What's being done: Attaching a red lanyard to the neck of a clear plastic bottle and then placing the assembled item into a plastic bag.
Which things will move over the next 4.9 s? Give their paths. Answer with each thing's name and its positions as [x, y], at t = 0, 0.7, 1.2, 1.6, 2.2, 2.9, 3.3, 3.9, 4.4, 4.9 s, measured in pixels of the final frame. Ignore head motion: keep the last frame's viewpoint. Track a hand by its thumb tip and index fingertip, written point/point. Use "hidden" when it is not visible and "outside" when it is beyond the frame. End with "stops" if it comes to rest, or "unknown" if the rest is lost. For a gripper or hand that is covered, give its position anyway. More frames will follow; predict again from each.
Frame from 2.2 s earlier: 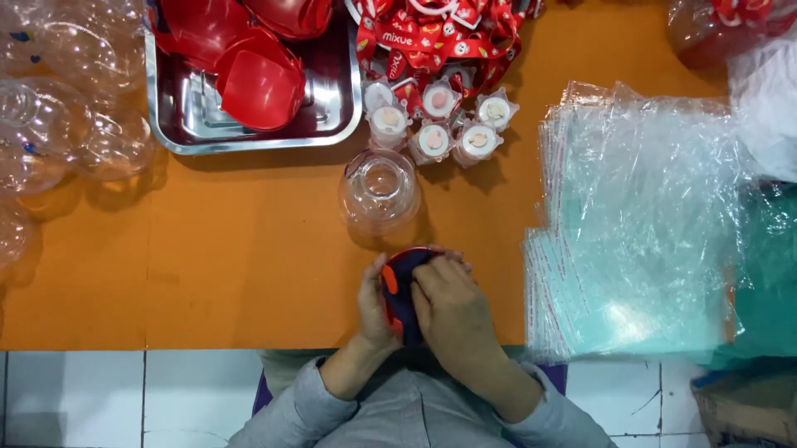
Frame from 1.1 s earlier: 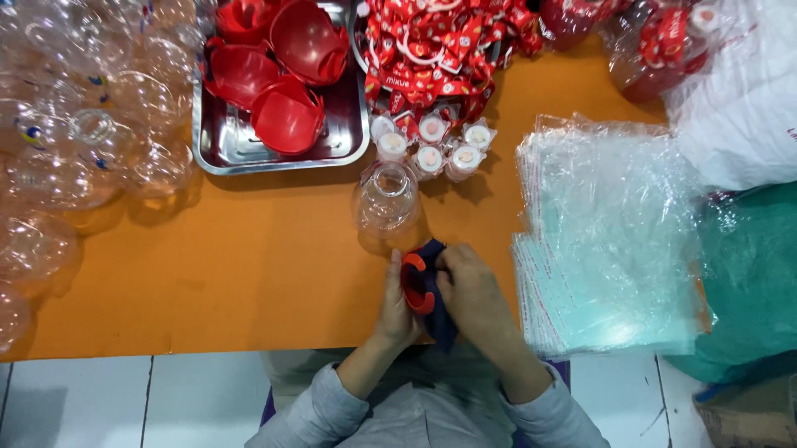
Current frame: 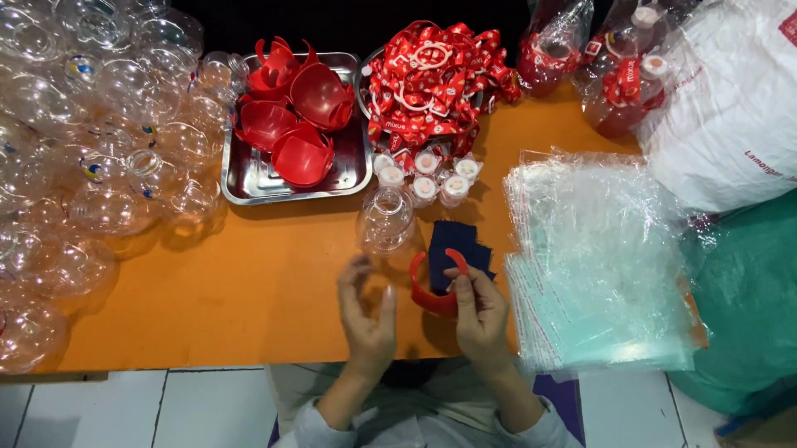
clear plastic bottle: [387, 220] [377, 241] [378, 257] [379, 259] [383, 263] [393, 254] [396, 258] [394, 252] [383, 248] [385, 254]
red plastic bottle holder: [436, 287] [419, 289] [406, 294] [402, 291] [388, 274] [394, 263] [398, 264] [396, 257] [384, 251] [384, 242]
left hand: [388, 288]/[371, 266] [397, 261]/[378, 221] [405, 285]/[380, 233] [402, 278]/[371, 230] [411, 291]/[371, 236] [400, 291]/[363, 230] [398, 292]/[367, 229] [399, 287]/[362, 233] [397, 291]/[350, 231] [349, 236]/[351, 203]
right hand: [462, 280]/[446, 274] [439, 268]/[424, 276] [425, 258]/[412, 283] [423, 252]/[417, 286] [423, 245]/[413, 255] [369, 279]/[404, 222] [378, 284]/[417, 220] [392, 278]/[418, 226] [390, 281]/[407, 234] [425, 224]/[442, 196]

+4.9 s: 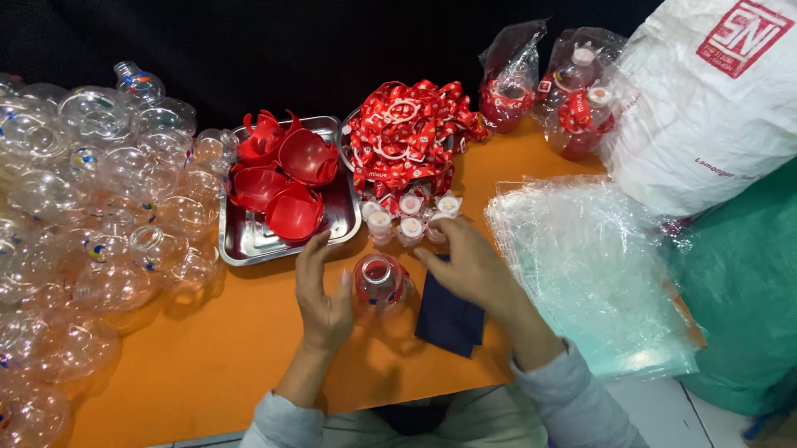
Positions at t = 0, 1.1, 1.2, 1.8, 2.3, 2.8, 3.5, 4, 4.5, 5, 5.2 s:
red lanyard with pink ring: hidden [396, 99] [396, 77] [429, 56] [414, 294] [408, 366] [392, 336] [392, 333] [389, 333] [397, 334] [397, 337]
left hand: [343, 275]/[342, 245] [381, 98]/[385, 87] [381, 69]/[386, 52] outside [430, 254]/[466, 269] [392, 312]/[409, 305] [367, 284]/[357, 288] [362, 277]/[360, 274] [354, 272]/[355, 276] [346, 271]/[345, 275] [344, 269]/[345, 276]
right hand: [413, 256]/[425, 228] [402, 98]/[406, 97] [406, 67]/[412, 64] outside [463, 285]/[492, 227] [440, 288]/[425, 287] [394, 278]/[402, 284] [381, 275]/[389, 274] [376, 257]/[387, 266] [389, 249]/[395, 263] [389, 249]/[396, 266]

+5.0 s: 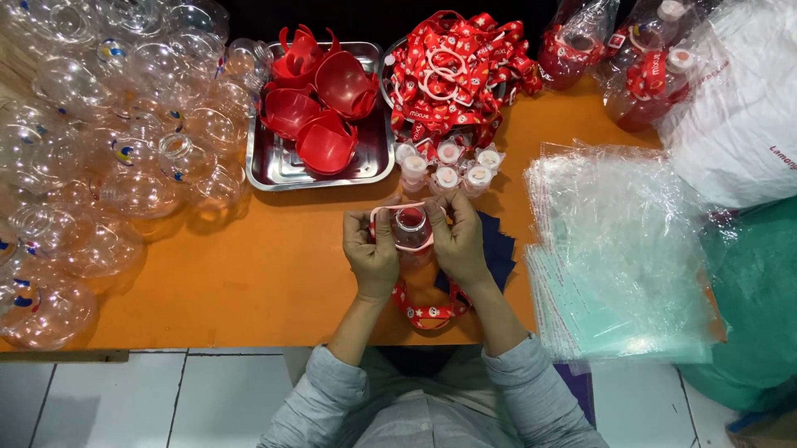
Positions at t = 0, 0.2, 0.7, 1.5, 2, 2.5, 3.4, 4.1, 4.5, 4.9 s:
clear plastic bottle: [412, 233] [412, 233] [412, 233] [412, 233] [411, 239] [412, 250] stops
red plastic bottle holder: [412, 229] [412, 229] [412, 229] [412, 229] [409, 242] [412, 253] [415, 248] stops
left hand: [382, 215]/[379, 220] [381, 213]/[379, 221] [380, 208]/[376, 220] [382, 218]/[380, 229] [382, 221]/[383, 227] [374, 245]/[385, 232] [427, 283]/[387, 215] [443, 278]/[416, 225] [436, 279]/[409, 220] [393, 275]/[390, 221]
right hand: [431, 200]/[434, 216] [432, 199]/[434, 218] [434, 197]/[438, 213] [434, 206]/[441, 221] [456, 208]/[440, 227] [421, 284]/[432, 224] [415, 289]/[437, 228] [469, 243]/[463, 241] [463, 276]/[460, 242] [401, 283]/[415, 213]

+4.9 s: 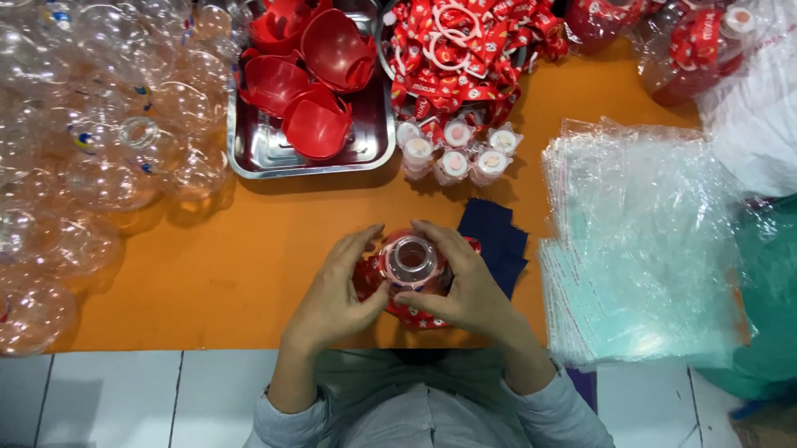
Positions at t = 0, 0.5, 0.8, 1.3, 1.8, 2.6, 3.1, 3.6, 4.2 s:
clear plastic bottle: [411, 266] [416, 260] [424, 247] [425, 239] stops
red plastic bottle holder: [411, 263] [411, 257] [420, 245] [423, 237] stops
red lanyard with pink ring: [411, 302] [393, 298] [380, 285] [359, 282] [374, 281] [420, 300] [419, 287] [419, 229] [428, 254]
left hand: [386, 291]/[383, 228] [385, 265]/[374, 283] [363, 277]/[360, 290] [322, 308]/[326, 313] [324, 295]/[340, 241] [386, 339]/[398, 284] [385, 307]/[381, 310] [364, 211]/[358, 197] [407, 284]/[399, 254]
right hand: [395, 304]/[410, 224] [404, 298]/[419, 222] [409, 284]/[429, 211] [407, 267]/[435, 198] [356, 358]/[362, 306] [422, 354]/[412, 356] [478, 293]/[461, 304] [471, 209]/[469, 204] [454, 282]/[464, 251]

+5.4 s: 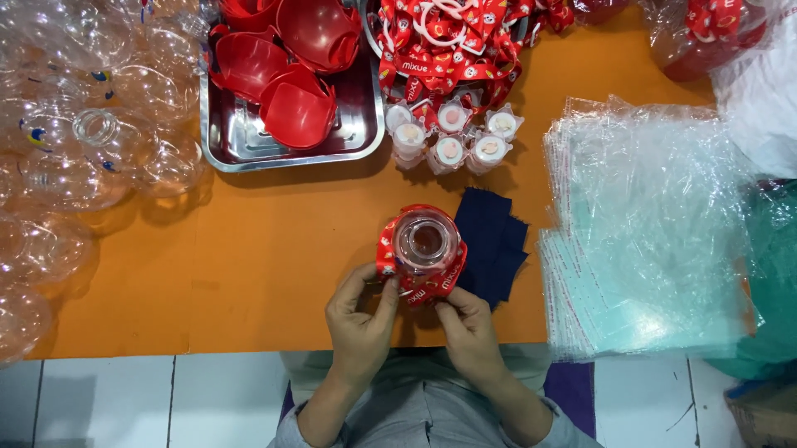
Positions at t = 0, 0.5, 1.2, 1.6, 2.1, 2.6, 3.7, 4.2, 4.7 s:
clear plastic bottle: [423, 246] [423, 246] [423, 246] [423, 246] [423, 246] [423, 246] [429, 227] [429, 222] [422, 219]
red plastic bottle holder: [423, 244] [423, 244] [423, 244] [423, 244] [423, 244] [423, 244] [429, 225] [429, 222] [422, 219]
red lanyard with pink ring: [420, 276] [420, 277] [418, 269] [417, 266] [419, 261] [416, 264] [430, 258] [430, 252] [418, 248]
left hand: [396, 282]/[396, 264] [412, 288]/[407, 269] [434, 299]/[404, 254] [418, 291]/[408, 254] [415, 286]/[405, 248] [405, 287]/[406, 253] [429, 264]/[388, 206] [409, 279]/[387, 210] [444, 256]/[396, 185]
right hand: [434, 297]/[415, 283] [417, 303]/[417, 275] [422, 298]/[420, 272] [417, 294]/[422, 269] [414, 293]/[416, 265] [416, 292]/[421, 269] [420, 287]/[441, 286] [423, 283]/[444, 269] [461, 229]/[448, 190]

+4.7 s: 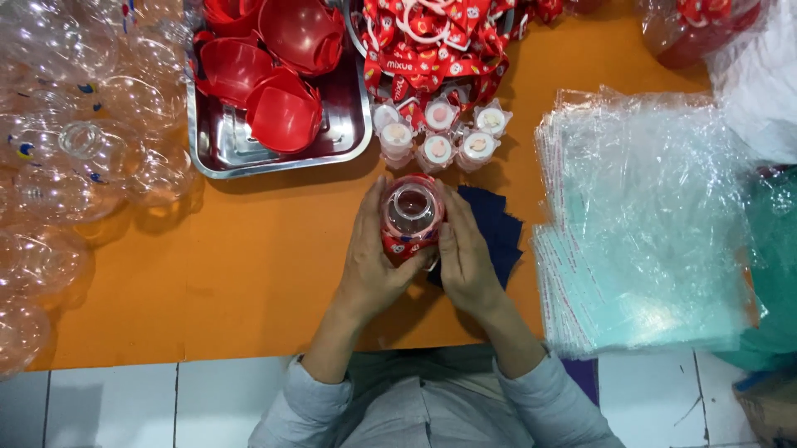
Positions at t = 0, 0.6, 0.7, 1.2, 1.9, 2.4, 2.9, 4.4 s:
clear plastic bottle: [411, 215] [405, 215] [405, 216] [401, 217] [395, 221] [393, 220] [390, 225] [393, 233]
red plastic bottle holder: [411, 215] [405, 218] [405, 219] [402, 222] [395, 226] [394, 224] [390, 229] [393, 238]
red lanyard with pink ring: [406, 244] [412, 247] [412, 250] [409, 253] [396, 254] [393, 250] [391, 255] [394, 260]
left hand: [434, 252]/[382, 181] [401, 251]/[363, 204] [395, 257]/[366, 221] [380, 269]/[348, 238] [392, 288]/[353, 231] [392, 286]/[352, 230] [395, 282]/[346, 231] [354, 283]/[319, 233]
right hand: [448, 224]/[434, 184] [435, 235]/[444, 186] [435, 238]/[444, 191] [430, 250]/[441, 197] [399, 265]/[428, 199] [397, 262]/[425, 201] [404, 272]/[426, 209] [441, 253]/[450, 214]

